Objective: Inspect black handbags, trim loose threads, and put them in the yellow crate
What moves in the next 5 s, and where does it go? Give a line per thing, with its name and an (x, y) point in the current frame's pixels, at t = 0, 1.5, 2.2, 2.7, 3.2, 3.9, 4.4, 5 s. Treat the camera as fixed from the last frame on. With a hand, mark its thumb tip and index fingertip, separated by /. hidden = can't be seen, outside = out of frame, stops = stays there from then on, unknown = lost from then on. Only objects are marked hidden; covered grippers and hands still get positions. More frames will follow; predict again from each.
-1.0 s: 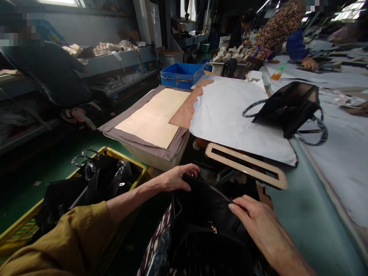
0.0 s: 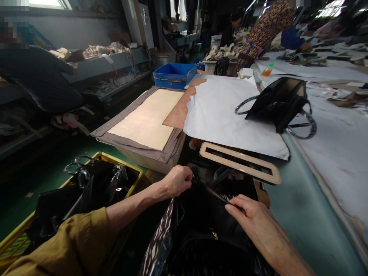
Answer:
black handbag with plastic-wrapped handles: (207, 232) (213, 240) (212, 234) (211, 231) (208, 230) (203, 231) (188, 191) (197, 212)
left hand: (188, 183)/(187, 185) (203, 194)/(207, 190) (190, 193)/(201, 186) (185, 187)/(195, 186) (186, 186)/(195, 187) (186, 184)/(196, 175) (178, 168)/(187, 162) (186, 188)/(201, 189)
right hand: (228, 203)/(231, 217) (216, 195)/(216, 199) (214, 191)/(218, 202) (214, 190)/(219, 200) (210, 188)/(210, 191) (194, 181)/(196, 184) (195, 159)/(198, 161) (213, 191)/(224, 201)

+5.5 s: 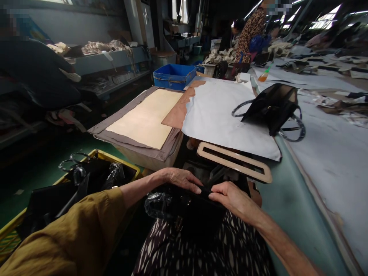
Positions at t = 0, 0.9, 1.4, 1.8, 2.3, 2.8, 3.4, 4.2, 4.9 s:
left hand: (198, 195)/(204, 192) (201, 194)/(200, 198) (172, 191)/(178, 174) (174, 174)/(175, 178) (179, 177)/(177, 181) (180, 177)/(179, 182) (190, 179)/(179, 184) (188, 175)/(184, 184) (180, 181)/(175, 187)
right hand: (211, 196)/(223, 206) (209, 196)/(208, 199) (206, 192)/(208, 200) (204, 193)/(206, 201) (204, 190)/(203, 195) (198, 184)/(207, 195) (200, 183)/(201, 189) (189, 183)/(192, 191) (188, 183)/(197, 194)

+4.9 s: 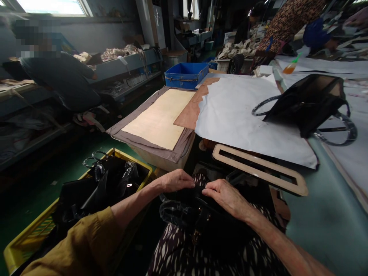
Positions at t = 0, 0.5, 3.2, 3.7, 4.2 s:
black handbag with plastic-wrapped handles: (214, 221) (209, 222) (210, 210) (199, 223) (196, 226)
left hand: (195, 186)/(189, 192) (195, 187)/(193, 193) (187, 195)/(185, 166) (175, 186)/(182, 185) (181, 182)/(189, 180)
right hand: (203, 190)/(213, 202) (198, 190)/(199, 197) (237, 210)/(235, 207) (232, 232)/(235, 229) (223, 250)/(216, 217)

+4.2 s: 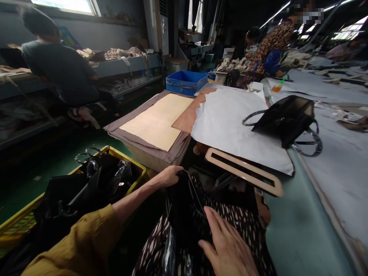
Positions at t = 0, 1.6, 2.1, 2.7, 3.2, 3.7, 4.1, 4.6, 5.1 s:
black handbag with plastic-wrapped handles: (187, 219) (203, 225) (204, 226) (202, 227) (204, 228) (200, 227) stops
right hand: (209, 239)/(205, 210) (229, 209)/(221, 199) (231, 205)/(221, 205) (228, 203)/(227, 213) (217, 198)/(221, 204) (200, 188)/(203, 192) (194, 184)/(195, 188) (193, 181)/(194, 188) (189, 180)/(189, 184)

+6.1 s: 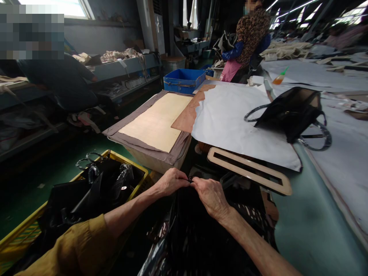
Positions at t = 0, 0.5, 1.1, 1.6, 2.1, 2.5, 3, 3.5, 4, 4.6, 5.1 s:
black handbag with plastic-wrapped handles: (198, 230) (204, 228) (209, 233) (201, 233) (194, 189) (185, 181) (207, 229) (207, 230) (210, 227) (214, 229) (214, 229)
left hand: (188, 184)/(185, 188) (187, 183)/(188, 186) (191, 186)/(193, 187) (195, 185)/(194, 182) (171, 190)/(174, 170) (165, 158)/(174, 154) (180, 205)/(192, 199) (194, 196)/(196, 195) (205, 198)/(203, 201) stops
right hand: (192, 183)/(194, 188) (229, 198)/(234, 206) (243, 208)/(247, 220) (196, 185)/(193, 184) (196, 156)/(192, 156) (201, 163)/(205, 168) (228, 216)/(231, 225) (226, 214)/(232, 222) (227, 217)/(234, 225) (221, 206)/(239, 222) (219, 204)/(226, 215)

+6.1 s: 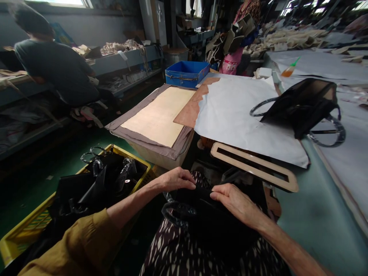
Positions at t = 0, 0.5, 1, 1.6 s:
right hand: (212, 193)/(223, 204) (211, 196)/(223, 206) (201, 188)/(210, 200) (202, 188)/(213, 200)

